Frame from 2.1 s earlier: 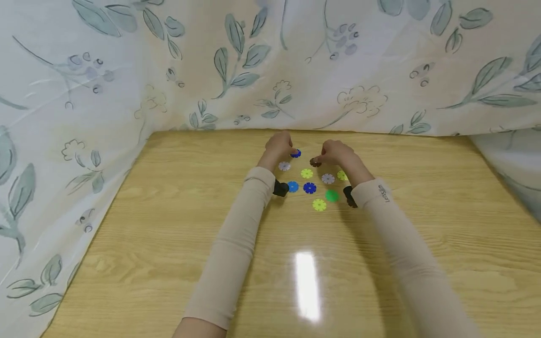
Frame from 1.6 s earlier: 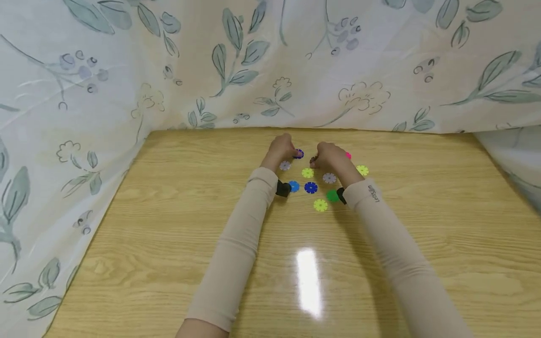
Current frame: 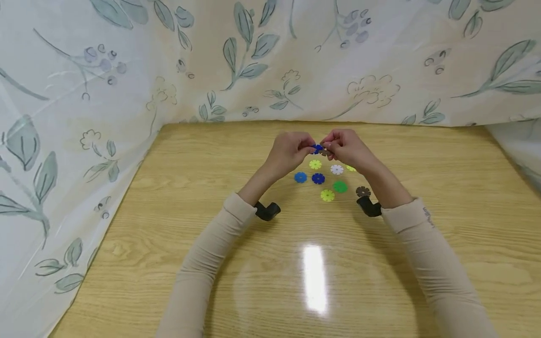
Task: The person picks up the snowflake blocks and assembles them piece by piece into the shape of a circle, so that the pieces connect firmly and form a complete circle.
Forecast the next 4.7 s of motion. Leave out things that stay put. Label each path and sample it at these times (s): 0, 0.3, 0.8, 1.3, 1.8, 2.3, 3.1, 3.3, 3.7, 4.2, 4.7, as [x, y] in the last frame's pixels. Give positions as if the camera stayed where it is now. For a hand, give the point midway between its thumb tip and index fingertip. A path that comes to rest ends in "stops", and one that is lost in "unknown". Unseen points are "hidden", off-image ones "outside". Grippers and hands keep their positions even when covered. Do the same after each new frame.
dark blue snowflake block: [318, 148] [305, 148] [273, 147] [265, 148] [274, 145] [288, 146] [287, 148] [287, 148] [287, 145] [282, 155] [277, 165]
brown snowflake block: [325, 149] [314, 150] [283, 147] [274, 147] [283, 143] [295, 143] [295, 146] [295, 145] [291, 141] hidden hidden
white snowflake block: [293, 158] [293, 158] [293, 158] [290, 158] [300, 144] [305, 143] [305, 145] [304, 143] [299, 139] [300, 142] [292, 150]
left hand: [317, 148] [309, 148] [287, 148] [277, 146] [286, 143] [300, 146] [302, 147] [301, 146] [299, 144] [301, 142] [291, 149]
right hand: [327, 146] [317, 146] [298, 146] [291, 158] [303, 143] [307, 142] [308, 143] [307, 141] [304, 138] [304, 136] [315, 164]

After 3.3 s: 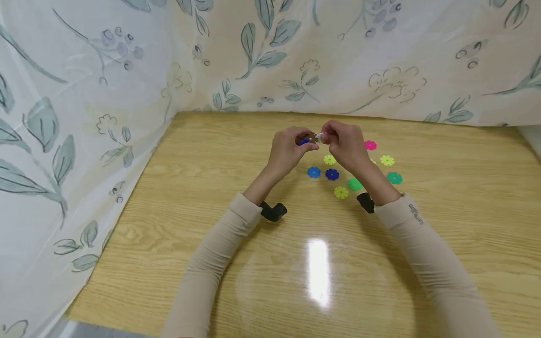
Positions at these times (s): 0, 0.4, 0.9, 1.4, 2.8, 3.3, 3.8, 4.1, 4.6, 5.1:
dark blue snowflake block: [304, 141] [304, 138] [298, 149] [293, 158] hidden hidden [290, 169] stops
white snowflake block: [321, 137] [317, 133] [317, 136] [308, 143] [314, 145] [311, 145] hidden hidden hidden hidden
yellow snowflake block: [330, 160] [330, 160] [330, 160] [328, 160] [321, 148] [320, 144] [308, 146] stops
light blue snowflake block: [314, 172] [314, 172] [314, 172] [314, 172] [314, 172] [314, 172] [314, 172] [313, 171] [316, 161] [318, 144]
left hand: [319, 140] [317, 138] [319, 135] [308, 142] [316, 145] [319, 144] [313, 146] stops
right hand: [326, 135] [322, 131] [323, 130] [331, 159] [325, 145] [323, 137] [321, 146] [315, 171] [318, 160] [323, 143]

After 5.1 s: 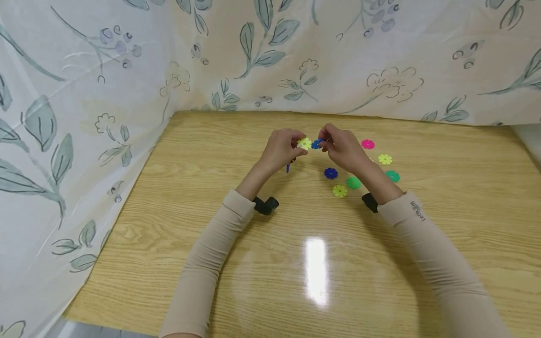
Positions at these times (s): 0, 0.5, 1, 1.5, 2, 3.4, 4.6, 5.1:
dark blue snowflake block: [288, 167] [289, 168] [292, 171] [295, 170] [297, 177] [298, 179] [307, 190] [307, 191]
brown snowflake block: hidden hidden hidden [295, 162] [292, 167] [295, 171] [299, 180] [299, 181]
yellow snowflake block: [304, 144] [305, 144] [307, 145] [303, 143] [301, 152] hidden [305, 163] [304, 165]
dark blue snowflake block: [330, 174] [330, 174] [330, 174] [330, 174] [330, 173] [326, 150] [318, 148] [317, 149]
white snowflake block: [351, 165] [351, 165] [351, 165] [351, 165] [351, 165] [351, 165] [351, 163] [338, 154]
left hand: [310, 144] [311, 143] [313, 146] [315, 142] [311, 146] [317, 151] [324, 149] [322, 149]
right hand: [323, 142] [322, 141] [321, 141] [319, 139] [331, 166] [326, 145] [352, 163] [343, 151]

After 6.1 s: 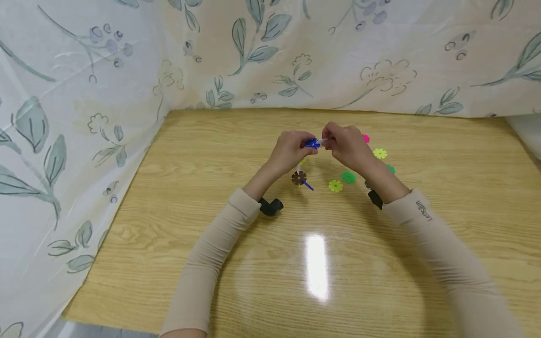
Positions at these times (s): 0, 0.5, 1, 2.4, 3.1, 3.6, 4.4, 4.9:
dark blue snowflake block: [309, 186] [308, 192] [313, 192] [315, 191] [320, 199] [318, 198] [321, 197] [324, 197]
brown snowflake block: [298, 177] [298, 183] [303, 185] [304, 185] [308, 194] [307, 193] [310, 193] [313, 194]
white snowflake block: [298, 169] [297, 175] [300, 177] [300, 176] [304, 186] [302, 184] [304, 185] [307, 187]
yellow snowflake block: [303, 161] [300, 167] [297, 167] [297, 167] [299, 176] stops
light blue snowflake block: hidden hidden hidden [301, 159] [302, 168] stops
dark blue snowflake block: [313, 144] [307, 148] [304, 147] [305, 147] [307, 152] [306, 156] [305, 161] [306, 162]
white snowflake block: [324, 143] [318, 145] [317, 146] [319, 143] [313, 148] [310, 148] hidden hidden
pink snowflake block: [366, 139] [366, 139] [363, 135] [328, 143] [324, 148] [320, 147] stops
yellow snowflake block: hidden [362, 157] [362, 157] [362, 157] [362, 157] [362, 156] [334, 147] [330, 145]
right hand: [327, 140] [354, 131] [367, 134] [332, 141] [330, 142] [367, 154] [338, 148] [334, 146]

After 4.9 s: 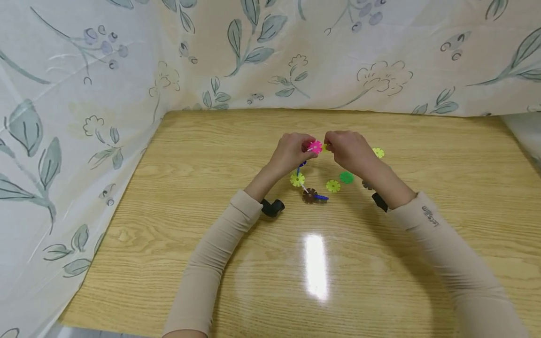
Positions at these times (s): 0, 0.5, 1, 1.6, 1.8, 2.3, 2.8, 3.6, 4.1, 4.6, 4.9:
dark blue snowflake block: [321, 198] [322, 197] [324, 197] [323, 197] [325, 198] [327, 199] [325, 199] [329, 201] [329, 197] [332, 198] [335, 196]
brown snowflake block: [310, 195] [310, 195] [312, 197] [311, 199] [313, 199] [315, 200] [314, 199] [318, 203] [317, 200] [320, 200] [324, 200]
white snowflake block: [304, 188] [304, 189] [305, 192] [303, 194] [305, 195] [308, 196] [306, 195] [309, 200] [308, 197] [312, 198] [316, 199]
yellow snowflake block: [298, 179] [296, 180] [296, 185] [294, 187] [295, 189] [298, 189] [297, 188] [299, 195] [298, 192] [301, 193] [305, 195]
light blue snowflake block: [298, 171] [296, 172] [294, 177] [292, 179] [293, 180] [295, 181] [295, 180] [296, 186] [295, 184] [297, 186] [299, 187]
dark blue snowflake block: [303, 163] [299, 164] [295, 169] [292, 170] [291, 171] [293, 171] [295, 170] [293, 178] stops
pink snowflake block: [314, 146] [310, 146] [303, 150] [301, 150] [300, 150] [302, 152] [302, 150] [305, 152] [304, 150] [303, 151] [304, 155]
yellow snowflake block: [326, 146] [320, 146] [315, 148] [313, 151] [312, 151] [315, 149] [314, 149] [309, 150] stops
yellow snowflake block: [333, 186] [333, 186] [333, 186] [328, 180] [325, 163] [326, 153] [324, 152] [319, 152] stops
green snowflake block: [347, 177] [347, 177] [347, 177] [347, 177] [347, 177] [347, 177] [347, 177] [347, 177] [346, 174] [329, 154] [327, 152]
right hand: [331, 147] [323, 147] [335, 181] [333, 181] [329, 162] [331, 149] [329, 148] [337, 155] [348, 174] [337, 154] [334, 152]

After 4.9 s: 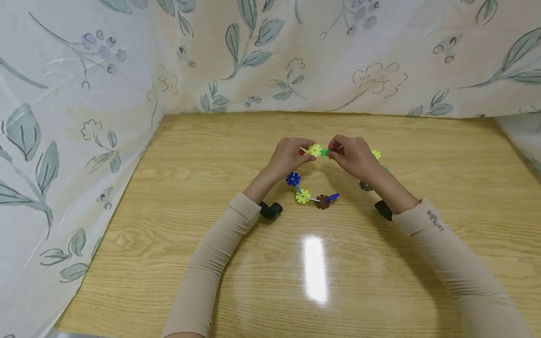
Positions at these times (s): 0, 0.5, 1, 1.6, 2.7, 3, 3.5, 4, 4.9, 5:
dark blue snowflake block: [333, 197] [336, 197] [348, 191] [344, 195] [346, 191] [347, 190] [350, 189] [355, 182] [347, 182] [347, 182]
brown snowflake block: [322, 201] [326, 202] [339, 199] [335, 203] [339, 201] [340, 201] [343, 200] [353, 192] [345, 192] [345, 192]
white snowflake block: [314, 200] [317, 201] [331, 199] [326, 204] [331, 203] [331, 202] [335, 202] [347, 198] [339, 197] [339, 197]
yellow snowflake block: [303, 196] [305, 199] [319, 200] [314, 205] [320, 205] [320, 205] [323, 204] [337, 204] [329, 203] [329, 203]
light blue snowflake block: [298, 189] [300, 190] [312, 195] [306, 199] [311, 201] [311, 200] [314, 200] [327, 203] [319, 201] [320, 201]
dark blue snowflake block: [292, 179] [294, 182] [304, 187] [298, 192] [301, 195] [303, 194] [304, 195] [316, 201] [308, 200] [309, 200]
white snowflake block: hidden hidden [302, 177] [297, 183] [298, 186] [299, 185] [302, 185] [309, 192] [302, 191] [302, 191]
pink snowflake block: [301, 156] [303, 163] [304, 170] [298, 175] [297, 178] [298, 176] [300, 176] [303, 185] [297, 183] [296, 183]
yellow snowflake block: [303, 149] hidden hidden hidden [299, 170] [301, 169] [303, 172] [305, 174] [298, 174] [298, 174]
yellow snowflake block: [315, 150] [315, 152] [312, 153] [307, 155] [302, 151] [303, 150] hidden hidden hidden hidden
green snowflake block: [325, 153] [323, 153] [324, 152] [320, 157] [318, 156] [319, 155] [321, 154] [316, 158] [309, 156] [310, 156]
yellow snowflake block: [375, 154] [375, 154] [374, 153] [374, 151] [328, 155] [329, 154] [327, 152] [323, 156] [317, 154] [317, 154]
brown snowflake block: [365, 185] [365, 185] [365, 185] [365, 185] [365, 185] [365, 185] [365, 185] [365, 185] [358, 171] [355, 165]
right hand: [331, 154] [328, 156] [335, 151] [377, 151] [333, 150] [334, 149] [332, 150] [329, 146] [360, 173] [356, 167]

